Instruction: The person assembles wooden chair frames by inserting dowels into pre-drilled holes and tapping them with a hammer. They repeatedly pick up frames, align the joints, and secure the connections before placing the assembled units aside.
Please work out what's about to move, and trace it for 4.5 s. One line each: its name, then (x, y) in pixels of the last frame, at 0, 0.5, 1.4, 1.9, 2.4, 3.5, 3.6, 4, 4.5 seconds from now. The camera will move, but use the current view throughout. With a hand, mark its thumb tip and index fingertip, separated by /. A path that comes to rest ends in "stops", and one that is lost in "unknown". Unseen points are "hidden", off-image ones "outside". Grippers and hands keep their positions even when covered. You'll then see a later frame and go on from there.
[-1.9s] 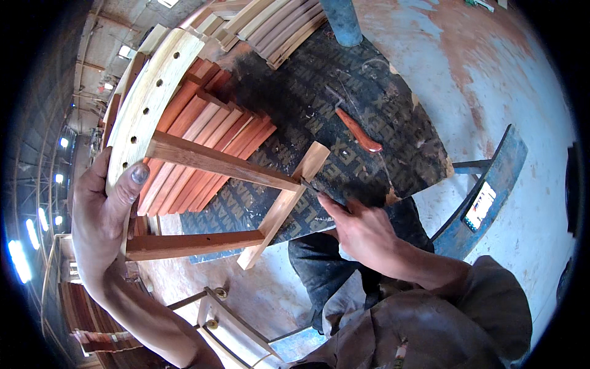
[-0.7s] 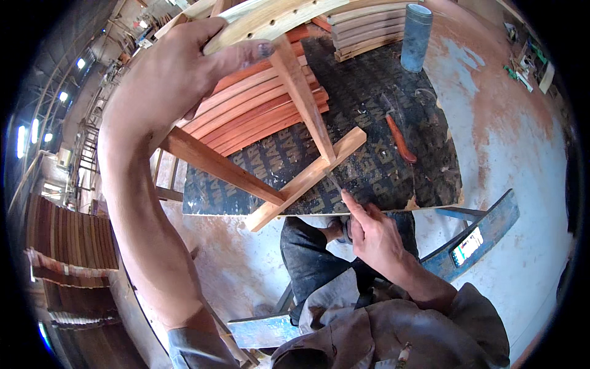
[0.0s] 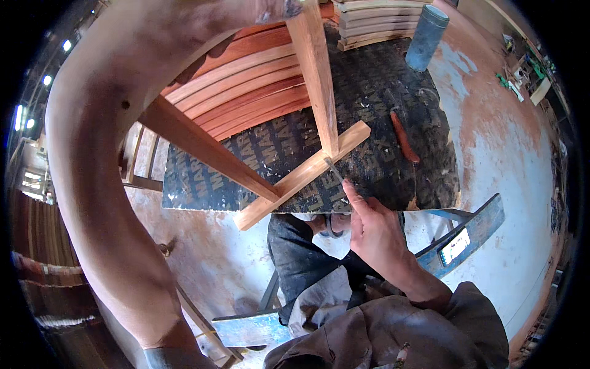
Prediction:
wooden chair frame with drilled tan rail: (315, 69) (300, 79) (300, 75) (301, 73) (291, 80) (308, 73) (303, 72) (313, 74) (307, 64)
narrow chisel with brown wooden handle: (346, 182) (340, 173) (348, 181) (350, 181) (352, 176) (339, 169) (345, 175) (304, 216) (303, 216)
left hand: (375, 40)/outside (371, 3)/outside outside/(240, 6) outside/(252, 3) (275, 2)/outside (309, 0)/outside outside (307, 9)/outside outside/(215, 3)
right hand: (357, 216)/(348, 182) (353, 205)/(345, 176) (364, 209)/(351, 180) (365, 205)/(354, 176) (370, 198)/(352, 174) (357, 195)/(345, 172) (356, 196)/(343, 171) (318, 245)/(307, 214) (315, 249)/(304, 217)

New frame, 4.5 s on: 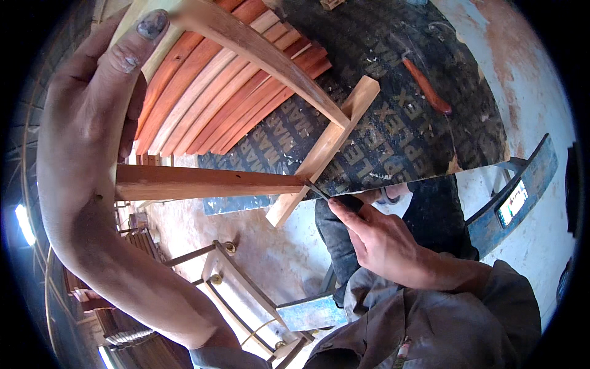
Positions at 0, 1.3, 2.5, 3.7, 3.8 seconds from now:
wooden chair frame with drilled tan rail: (254, 51) (242, 92) (243, 60) (245, 52) (245, 51)
narrow chisel with brown wooden handle: (334, 200) (300, 203) (403, 97) (390, 105) (390, 105)
knife with curved orange handle: (422, 81) (422, 81) (422, 81) (380, 129) (376, 126)
left hand: (144, 36)/(137, 50) (152, 17)/(151, 36) (189, 28)/(169, 33) (185, 32)/(170, 24) (184, 32)/(168, 23)
right hand: (353, 232)/(334, 200) (334, 227)/(312, 196) (406, 86)/(403, 77) (394, 148)/(372, 113) (387, 143)/(366, 108)

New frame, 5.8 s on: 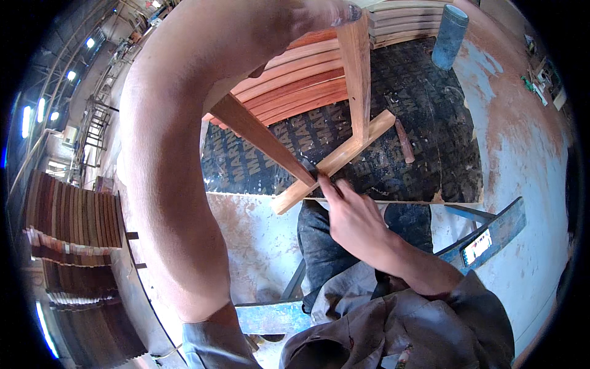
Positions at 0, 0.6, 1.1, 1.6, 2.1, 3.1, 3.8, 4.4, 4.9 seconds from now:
wooden chair frame with drilled tan rail: (357, 69) (361, 67) (362, 69) (381, 71) (357, 74) (109, 182) (143, 116) (142, 122) (145, 111)
knife with curved orange handle: (324, 181) (310, 197) (313, 205) (324, 186) (457, 161) (450, 134) (457, 138) (455, 134) (450, 133)
left hand: (391, 14)/(326, 9) (374, 2)/(303, 17) outside/(311, 18) (391, 19)/(333, 14) (319, 44)/outside (107, 235)/(121, 236) (129, 145)/(139, 150) (140, 145)/(141, 149) (120, 127)/(114, 134)
right hand: (339, 214)/(331, 177) (329, 233)/(317, 192) (323, 228)/(315, 193) (331, 228)/(320, 187) (451, 176)/(454, 149) (455, 155)/(456, 132) (456, 164)/(458, 143) (453, 160)/(456, 138) (451, 159)/(453, 136)

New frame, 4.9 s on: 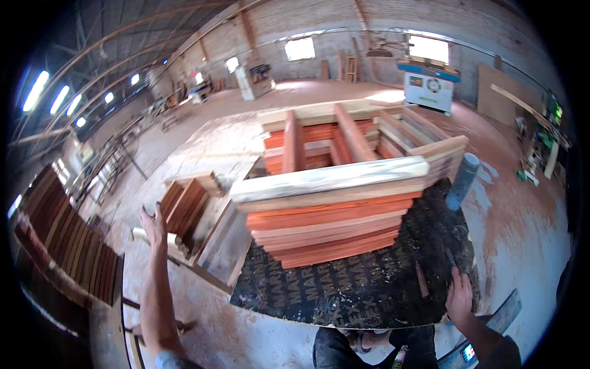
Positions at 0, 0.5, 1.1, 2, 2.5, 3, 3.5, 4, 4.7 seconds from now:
wooden chair frame with pale rails and reddish slats: (353, 137) (342, 135) (352, 20) (409, 251) (400, 258) (396, 251) (390, 244) (387, 245) (394, 238)
narrow chisel with brown wooden handle: (420, 277) (420, 277) (420, 277) (437, 289) (427, 324) (411, 316) (406, 312) (404, 308) (399, 313)
left hand: (154, 203)/(143, 204) (312, 194)/(307, 164) outside (393, 248)/(380, 224) (425, 236)/(377, 219) (423, 227)/(384, 208) (419, 218)/(369, 206) (413, 213)/(368, 206) (421, 220)/(392, 196)
right hand: (453, 285)/(455, 267) (440, 285)/(443, 269) (445, 286)/(450, 266) (430, 307)/(437, 296) (421, 338)/(428, 322) (405, 337)/(408, 315) (400, 335)/(405, 311) (398, 331)/(400, 306) (401, 334)/(398, 313)

